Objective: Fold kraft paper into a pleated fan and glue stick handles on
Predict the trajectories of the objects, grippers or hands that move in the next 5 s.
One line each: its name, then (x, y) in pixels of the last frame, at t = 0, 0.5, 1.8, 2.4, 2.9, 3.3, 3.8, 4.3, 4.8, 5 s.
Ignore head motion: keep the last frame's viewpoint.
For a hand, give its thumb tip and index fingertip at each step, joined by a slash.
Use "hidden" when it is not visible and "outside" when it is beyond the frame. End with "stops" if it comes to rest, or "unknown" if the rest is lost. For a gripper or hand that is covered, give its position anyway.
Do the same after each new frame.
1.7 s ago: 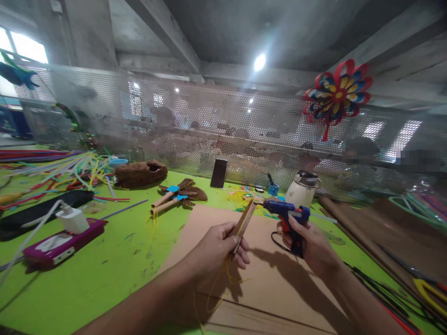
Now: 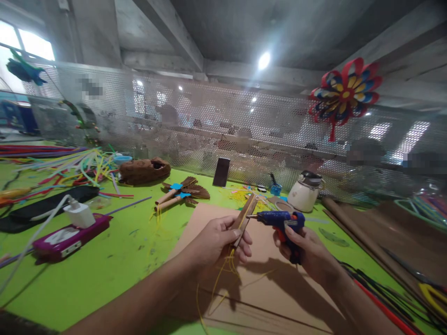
blue hot glue gun: (285, 221) (281, 225) (292, 220) (282, 228) (283, 226) (286, 222) (288, 222) (291, 220) (304, 211) (278, 210)
left hand: (247, 233)/(248, 239) (246, 231)/(247, 233) (244, 231)/(247, 233) (246, 236)/(250, 227) (249, 235)/(251, 235) (250, 236)/(250, 237) (251, 238)/(251, 239) (250, 238)/(252, 240) (250, 241)/(250, 241) (243, 231)/(243, 231)
right hand: (287, 228)/(278, 235) (285, 232)/(277, 242) (294, 227)/(288, 236) (285, 236)/(280, 247) (286, 233)/(283, 245) (288, 230)/(284, 241) (291, 228)/(286, 240) (294, 227)/(288, 237) (296, 211)/(291, 220) (276, 210)/(275, 208)

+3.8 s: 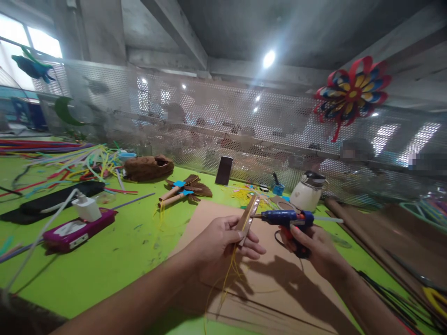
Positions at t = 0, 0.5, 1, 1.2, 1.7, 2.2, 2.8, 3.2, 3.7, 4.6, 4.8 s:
blue hot glue gun: (291, 220) (294, 218) (306, 210) (280, 209) (265, 221) stops
pleated kraft paper fan with yellow string: (247, 220) (249, 220) (250, 220) (240, 211) (245, 219) (255, 229) (244, 212) (229, 206) (229, 208) (254, 230) (261, 231)
left hand: (253, 236)/(253, 236) (252, 236)/(254, 237) (252, 238)/(252, 238) (245, 228)/(245, 228) (242, 240)/(249, 236) (253, 246)/(262, 244) (249, 233)/(252, 231) (235, 220)/(239, 218) (236, 224)/(239, 219) (262, 241)/(262, 246) (265, 244)/(266, 252)
right hand: (292, 227)/(287, 239) (295, 226)/(289, 236) (298, 211)/(292, 220) (278, 209)/(276, 207) (272, 220)/(267, 215) (261, 214)/(270, 201) (260, 230)/(256, 232) (228, 258)/(227, 276) (227, 256)/(224, 274) (266, 208)/(276, 197) (259, 215)/(274, 199)

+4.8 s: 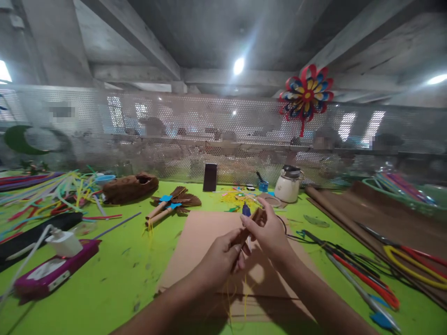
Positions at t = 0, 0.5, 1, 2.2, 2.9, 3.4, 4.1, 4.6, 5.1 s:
pleated kraft paper fan with yellow string: (247, 230) (246, 233) (249, 236) (238, 264) (241, 255) (241, 249) (244, 266) (224, 228) (228, 228)
left hand: (250, 241)/(253, 248) (247, 253)/(256, 245) (244, 261)/(259, 246) (252, 244)/(251, 259) (253, 249)/(252, 257) (250, 249)/(251, 254) (250, 251)/(257, 258) (226, 218)/(229, 222) (231, 223)/(233, 230)
right hand: (243, 216)/(256, 199) (251, 213)/(251, 207) (258, 212)/(256, 207) (245, 227)/(246, 236) (249, 228)/(246, 224) (245, 233)/(246, 220) (247, 233)/(245, 225) (231, 247)/(229, 252) (228, 251)/(225, 257)

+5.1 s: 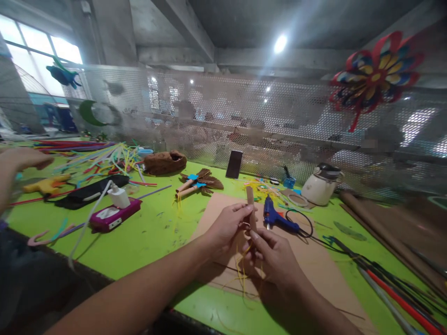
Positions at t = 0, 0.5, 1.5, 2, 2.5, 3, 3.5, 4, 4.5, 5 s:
left hand: (256, 208)/(256, 215) (254, 206)/(257, 216) (248, 202)/(249, 207) (248, 205)/(254, 210) (249, 206)/(255, 212) (249, 204)/(250, 209) (250, 207)/(250, 211) (245, 203)/(248, 207) (247, 204)/(248, 211) (248, 208)/(249, 210)
right hand: (250, 233)/(245, 237) (256, 229)/(248, 232) (256, 249)/(249, 222) (261, 255)/(245, 231) (259, 254)/(244, 232) (256, 247)/(251, 240) (248, 242)/(251, 251) (249, 238)/(247, 249) (242, 256)/(242, 268) (243, 260)/(241, 269)

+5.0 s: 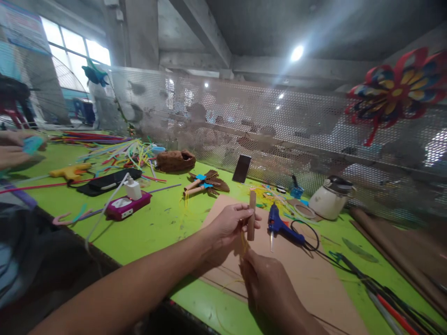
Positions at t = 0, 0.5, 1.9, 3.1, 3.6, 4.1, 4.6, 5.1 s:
pleated kraft paper fan with yellow string: (251, 215) (256, 222) (263, 241) (270, 237) (272, 240) (269, 234) (269, 245) (270, 240)
left hand: (255, 212)/(255, 214) (261, 214)/(262, 223) (280, 239)/(282, 251) (271, 242)/(270, 247) (277, 246)/(275, 250) (264, 239)/(265, 242) (274, 246)/(269, 252) (274, 243)/(270, 245)
right hand: (245, 263)/(242, 272) (288, 222)/(286, 228) (276, 228)/(276, 220) (288, 233)/(287, 238) (298, 233)/(300, 241) (295, 230)/(301, 236) stops

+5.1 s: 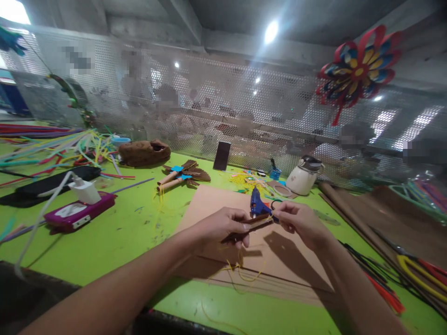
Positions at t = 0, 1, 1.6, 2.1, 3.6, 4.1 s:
blue hot glue gun: (258, 204) (258, 204) (258, 204) (258, 214) (255, 196) (248, 198)
pleated kraft paper fan with yellow string: (251, 226) (244, 223) (226, 194) (206, 183) (227, 208) (227, 209)
left hand: (255, 229)/(252, 232) (248, 225)/(247, 228) (231, 195)/(232, 194) (206, 183)/(207, 185) (228, 210)/(229, 212) (227, 210)/(228, 212)
right hand: (273, 211)/(279, 218) (287, 208)/(279, 197) (282, 202)/(276, 201) (265, 215)/(261, 211) (268, 206)/(265, 224) (265, 209)/(267, 231)

